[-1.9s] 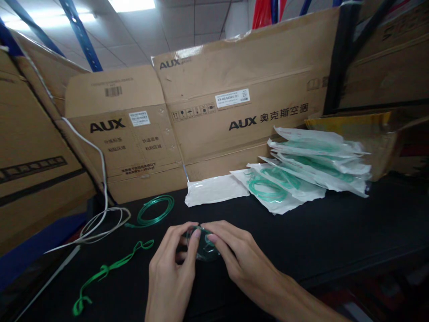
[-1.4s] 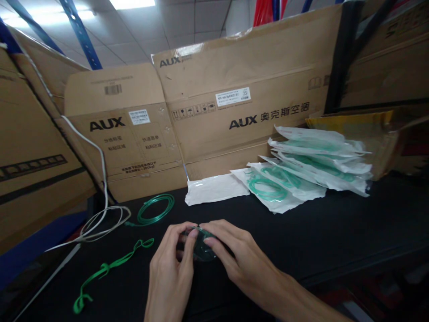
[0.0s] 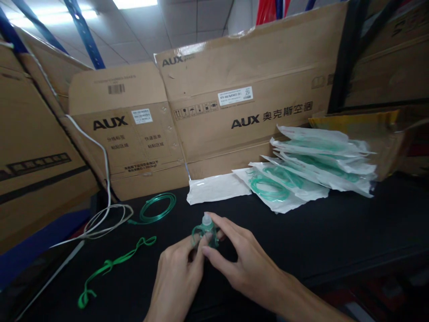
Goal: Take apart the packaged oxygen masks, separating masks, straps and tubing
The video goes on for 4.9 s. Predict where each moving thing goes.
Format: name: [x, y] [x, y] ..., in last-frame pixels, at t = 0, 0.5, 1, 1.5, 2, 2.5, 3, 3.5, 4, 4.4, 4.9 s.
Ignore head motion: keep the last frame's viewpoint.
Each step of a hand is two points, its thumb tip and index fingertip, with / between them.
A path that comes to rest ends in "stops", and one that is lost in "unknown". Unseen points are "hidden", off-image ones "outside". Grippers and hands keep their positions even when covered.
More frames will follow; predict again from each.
clear green oxygen mask: [206, 236] [206, 238] [213, 245] [212, 243] [213, 234] [212, 239] [207, 249] stops
green elastic strap: [112, 264] [112, 264] [112, 264] [109, 266] [187, 238] [207, 230] [199, 235] [199, 235] [198, 236] [197, 238] [197, 239]
left hand: [205, 239]/[211, 251] [200, 236]/[211, 274] [127, 243]/[128, 246] [116, 246]/[118, 247] [176, 235]/[183, 221] [195, 242]/[196, 242] [198, 245]/[200, 242] [197, 249]/[202, 244] [197, 252]/[202, 243] stops
right hand: [205, 250]/[205, 213] [214, 238]/[199, 219] [217, 235]/[209, 239] [218, 233]/[206, 236] [221, 233]/[206, 218] [214, 233]/[204, 230] [208, 240]/[200, 246] [207, 241]/[196, 241] [207, 241]/[197, 246] [207, 242]/[193, 240] [206, 246]/[192, 238]

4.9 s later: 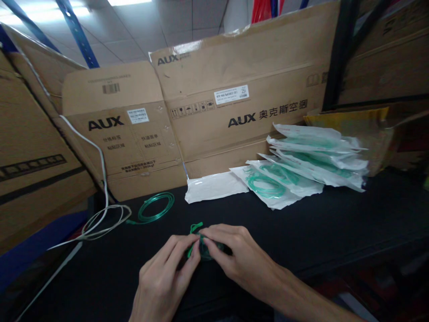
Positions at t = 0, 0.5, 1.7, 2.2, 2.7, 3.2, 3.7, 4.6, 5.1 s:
green elastic strap: [193, 235] [193, 234] [190, 230] [194, 241] [199, 247] [198, 248] [195, 250] [195, 246] [170, 270]
left hand: [197, 250]/[201, 242] [197, 248]/[201, 242] [196, 253]/[202, 237] [201, 251]/[205, 239] [207, 254]/[209, 238] [205, 251]/[204, 240] [198, 252]/[200, 247] [200, 246]/[202, 242] [158, 262]/[165, 255]
right hand: [204, 243]/[190, 235] [204, 243]/[190, 236] [207, 247]/[197, 240] [205, 244]/[202, 250] [211, 240]/[206, 249] [209, 240]/[204, 252] [214, 242]/[207, 252] [215, 228]/[210, 236] [206, 262]/[192, 232]

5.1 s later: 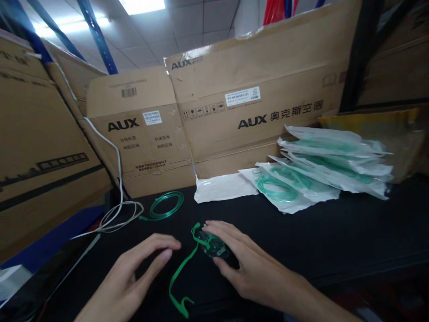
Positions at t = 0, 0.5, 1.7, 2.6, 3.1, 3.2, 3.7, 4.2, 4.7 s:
clear green oxygen mask: [214, 245] [213, 244] [218, 256] [218, 267] [219, 273] stops
green elastic strap: [182, 266] hidden [196, 260] [200, 270] [203, 269] [203, 270] [201, 274] [203, 281] [201, 278]
right hand: [217, 261]/[203, 231] [230, 261]/[209, 251] [219, 263]/[216, 259] [221, 263]/[221, 267] stops

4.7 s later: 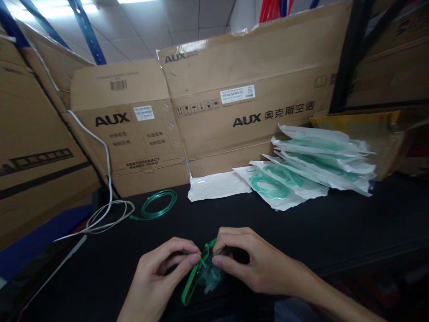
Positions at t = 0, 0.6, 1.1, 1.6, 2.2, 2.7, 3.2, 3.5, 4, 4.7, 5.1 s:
clear green oxygen mask: [211, 269] [211, 267] [212, 264] [215, 262] [215, 260] [216, 260] [217, 260] [213, 254] [214, 259] [209, 250] [210, 249]
green elastic strap: [192, 277] [192, 283] [194, 267] [200, 264] [202, 251] [204, 267] [219, 287] [212, 286] [212, 286] [200, 261] [206, 273]
left hand: [196, 259]/[198, 258] [200, 267]/[203, 265] [206, 270]/[206, 253] [213, 260]/[212, 243] [200, 245]/[206, 243] [202, 247]/[207, 239] [213, 258]/[212, 245] [206, 253]/[206, 250] [206, 255]/[207, 247] [201, 251]/[201, 245] [204, 253]/[205, 247]
right hand: [213, 263]/[213, 266] [213, 264]/[212, 267] [214, 253]/[211, 253] [214, 253]/[209, 254] [216, 247]/[214, 253] [216, 248]/[214, 255] [215, 254]/[212, 256] [219, 244]/[213, 251] [213, 256]/[208, 255] [222, 237]/[214, 242] [211, 260]/[207, 245]

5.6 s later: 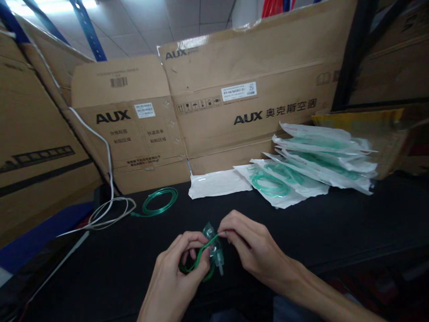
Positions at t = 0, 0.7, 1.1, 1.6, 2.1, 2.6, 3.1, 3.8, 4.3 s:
clear green oxygen mask: [213, 245] [210, 247] [210, 246] [212, 251] [216, 233] [213, 238] [212, 246] [210, 266] [219, 230]
green elastic strap: [200, 257] [198, 268] [198, 267] [190, 265] [189, 254] [189, 255] [195, 275] [191, 282] [204, 261]
left hand: [206, 249]/[207, 245] [203, 245]/[206, 238] [205, 245]/[206, 248] [196, 235]/[195, 239] [186, 230]/[186, 231] [182, 232]/[184, 224] [200, 241]/[206, 232] [195, 239]/[196, 248] [200, 241]/[204, 232]
right hand: [226, 231]/[218, 242] [226, 235]/[208, 229] [226, 250]/[198, 239] [215, 259]/[196, 241] [213, 245]/[203, 227] [210, 256]/[203, 232] [211, 267]/[200, 244] [215, 274]/[190, 259] [215, 237]/[212, 226]

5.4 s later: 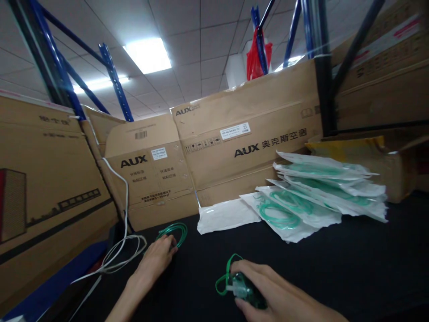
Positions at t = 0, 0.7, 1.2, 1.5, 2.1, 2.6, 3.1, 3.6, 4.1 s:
clear green oxygen mask: [246, 289] [244, 289] [218, 278] [223, 272] [222, 291] [237, 286] [226, 274] [226, 284] [231, 284]
green elastic strap: [225, 279] [229, 298] [213, 292] [221, 286] outside outside [232, 299] [237, 305] [242, 310]
coiled green tubing: [172, 236] [177, 258] [194, 261] [192, 261] [195, 275] [193, 279] [192, 279] [193, 282] [198, 281]
left hand: [176, 247]/[178, 246] [166, 250]/[165, 247] [161, 277]/[169, 280] [167, 280]/[173, 287] [200, 293]/[203, 294] [211, 304]/[217, 298] [211, 304]/[216, 296] [209, 296]/[211, 295] [215, 318]/[222, 307]
right hand: [243, 308]/[230, 287] [244, 305]/[227, 276] [222, 286]/[206, 283] [228, 273]/[209, 275] outside/[207, 306] outside/[217, 311] [227, 291]/[210, 286] [225, 311]/[208, 291] [226, 317]/[214, 288]

